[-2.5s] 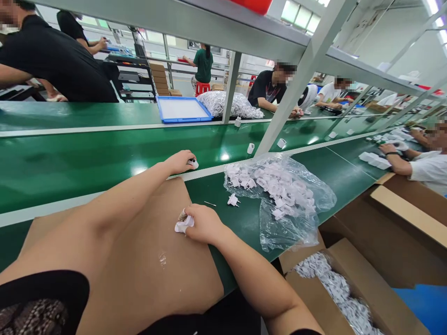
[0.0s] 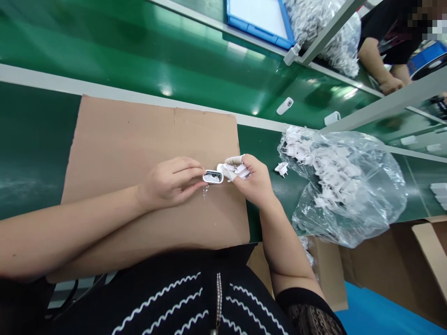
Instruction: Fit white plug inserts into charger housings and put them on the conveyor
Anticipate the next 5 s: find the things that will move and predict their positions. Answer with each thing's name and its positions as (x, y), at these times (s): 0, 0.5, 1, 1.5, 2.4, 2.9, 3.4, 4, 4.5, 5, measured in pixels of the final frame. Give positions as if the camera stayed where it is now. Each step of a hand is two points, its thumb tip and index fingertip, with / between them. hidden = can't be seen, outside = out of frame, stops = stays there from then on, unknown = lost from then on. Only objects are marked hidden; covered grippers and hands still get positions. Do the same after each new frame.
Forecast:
white charger housing: (213, 177) (218, 177) (218, 177) (201, 176) (182, 178) (179, 187) (163, 100) hidden hidden hidden
white charger housing: (285, 106) (285, 106) (285, 106) (285, 106) (285, 106) (285, 106) (285, 106) (196, 81) (210, 158) (206, 173)
handful of white plug inserts: (233, 170) (231, 171) (234, 168) (230, 173) (220, 177) (219, 177) (240, 164) (238, 160) (238, 165) (228, 169)
left hand: (204, 184)/(209, 176) (203, 183)/(210, 178) (211, 188)/(213, 167) (212, 184)/(215, 172) (211, 183)/(212, 175) (212, 185)/(215, 168) (195, 113)/(187, 107) (196, 99)/(207, 75) (223, 167)/(205, 157) (218, 179)/(209, 174)
right hand: (226, 172)/(225, 165) (230, 174)/(224, 167) (227, 170)/(227, 163) (221, 173)/(223, 165) (224, 178)/(216, 176) (223, 178)/(219, 182) (233, 162)/(232, 153) (233, 160)/(236, 154) (233, 164)/(233, 155) (224, 168)/(220, 159)

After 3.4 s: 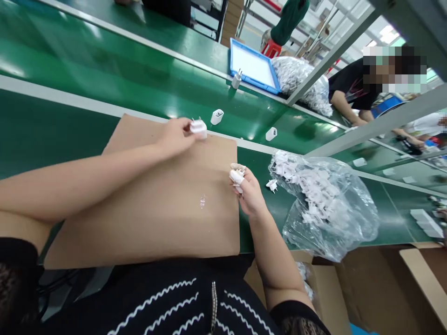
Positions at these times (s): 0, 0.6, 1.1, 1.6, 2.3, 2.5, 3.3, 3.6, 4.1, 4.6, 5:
white charger housing: (198, 128) (64, 57) stops
white charger housing: (217, 116) (207, 113) (218, 171) (209, 179) (203, 178) (204, 179) (188, 106) (185, 105) (173, 102) stops
white charger housing: (271, 134) (271, 134) (271, 134) (271, 134) (271, 134) (271, 134) (271, 134) (271, 134) (227, 125) (219, 166) (212, 178)
handful of white plug inserts: (237, 177) (235, 174) (235, 177) (227, 181) (220, 181) (220, 182) (230, 178) (231, 178) (232, 174) (237, 171) (232, 173)
left hand: (203, 136)/(197, 131) (204, 126)/(214, 110) (223, 179)/(208, 170) (218, 189)/(211, 184) (217, 187)/(208, 186) (215, 187)/(216, 178) (195, 113)/(188, 113) (206, 118)/(212, 88) (220, 112)/(228, 130) (226, 174)/(221, 163) (218, 187)/(214, 179)
right hand: (232, 174)/(231, 168) (231, 173)/(234, 169) (232, 175)/(231, 169) (224, 179)/(221, 172) (222, 184)/(214, 179) (223, 185)/(217, 186) (223, 181)/(234, 166) (221, 183)/(229, 169) (227, 181)/(231, 163) (235, 177)/(232, 161) (233, 177)/(232, 168)

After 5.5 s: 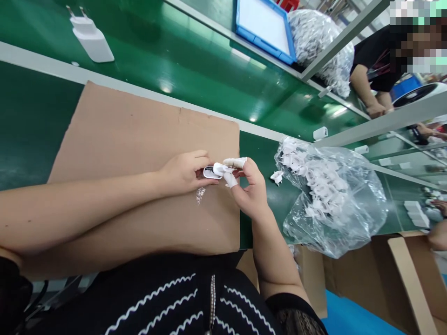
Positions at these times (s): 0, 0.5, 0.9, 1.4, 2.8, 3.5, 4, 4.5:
white charger housing: (212, 172) (212, 174) (211, 175) (208, 175) (214, 181) (204, 188) (218, 186) (226, 188)
handful of white plug inserts: (222, 170) (228, 166) (235, 163) (218, 174) (223, 171) (219, 170) hidden hidden
right hand: (227, 174)/(222, 162) (229, 169)/(231, 158) (232, 166)/(242, 152) (222, 176)/(214, 165) (223, 177)/(213, 171) (229, 178)/(216, 173) (230, 181)/(238, 159) unknown

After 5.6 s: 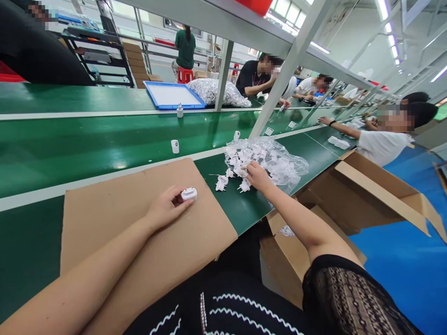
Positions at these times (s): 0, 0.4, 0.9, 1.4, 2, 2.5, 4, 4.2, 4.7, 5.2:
white charger housing: (189, 194) (188, 194) (185, 182) (123, 150) outside stops
white charger housing: (175, 146) (175, 146) (175, 146) (175, 146) (169, 164) (170, 195) (153, 200) (150, 198) (155, 200) (149, 183)
handful of white plug inserts: (244, 171) (244, 168) (222, 168) (198, 188) (205, 183) (199, 192) (189, 198) (189, 196) (189, 199) (202, 188)
left hand: (192, 200)/(190, 194) (192, 200)/(189, 196) (182, 185)/(177, 181) (130, 153)/(114, 145) (172, 172)/(162, 171) (190, 207)/(184, 201) (188, 208)/(183, 195) (188, 208)/(181, 192) (189, 209)/(182, 196) (171, 184)/(164, 185)
right hand: (245, 173)/(244, 174) (245, 155)/(242, 159) (220, 154)/(217, 156) (203, 191)/(197, 188) (200, 176)/(198, 177) (202, 193)/(197, 192) (191, 196)/(186, 198) (192, 194)/(187, 194) (194, 197)/(190, 201) (193, 188)/(192, 180)

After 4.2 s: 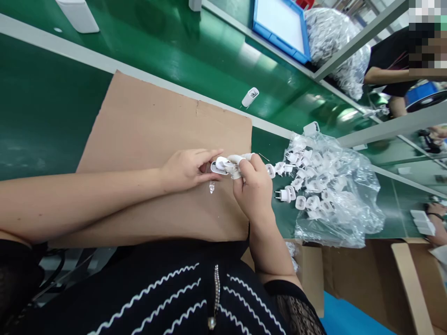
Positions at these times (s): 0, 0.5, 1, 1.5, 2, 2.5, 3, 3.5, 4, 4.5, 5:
white charger housing: (219, 167) (222, 171) (224, 132) (190, 49) (166, 37) stops
white charger housing: (250, 97) (250, 97) (250, 97) (250, 97) (227, 116) (222, 176) (214, 172) (221, 172) (221, 170) (218, 170) (224, 176)
handful of white plug inserts: (231, 167) (228, 168) (251, 168) (244, 168) (247, 168) (246, 168) (242, 167) (248, 171) (239, 174) (233, 172) (234, 173)
left hand: (222, 178)/(223, 153) (221, 178)/(221, 158) (220, 137)/(211, 132) (210, 65)/(191, 39) (223, 126)/(226, 108) (221, 182)/(226, 163) (223, 181)/(206, 169) (223, 179)/(223, 169) (224, 177)/(222, 171) (223, 178)/(224, 165) (224, 179)/(222, 161)
right hand: (236, 167)/(229, 162) (234, 170)/(226, 170) (242, 162)/(245, 149) (233, 170)/(240, 155) (241, 172)/(247, 157) (236, 168)/(238, 163) (234, 167)/(238, 158) (238, 171)/(245, 162) (238, 172)/(228, 161) (238, 175)/(227, 171) (237, 179)/(232, 176)

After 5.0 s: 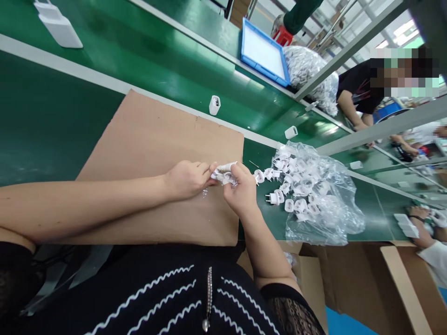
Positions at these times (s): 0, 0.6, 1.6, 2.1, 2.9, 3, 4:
white charger housing: (217, 174) (238, 112) (223, 90) stops
white charger housing: (214, 105) (214, 105) (181, 87) (223, 168) (212, 156) (213, 157) (205, 161)
handful of white plug inserts: (227, 176) (243, 174) (230, 175) (232, 167) (228, 170) (227, 169) (223, 171)
left hand: (218, 182)/(216, 167) (228, 120)/(223, 118) (181, 97)/(177, 84) (215, 172)/(212, 161) (211, 171)/(212, 166) (212, 173)/(213, 166) (217, 176)/(215, 172)
right hand: (230, 182)/(225, 179) (242, 165)/(241, 156) (223, 175)/(227, 159) (227, 167)/(230, 154) (232, 169)/(232, 160) (229, 169)/(229, 165) (227, 175)/(217, 167)

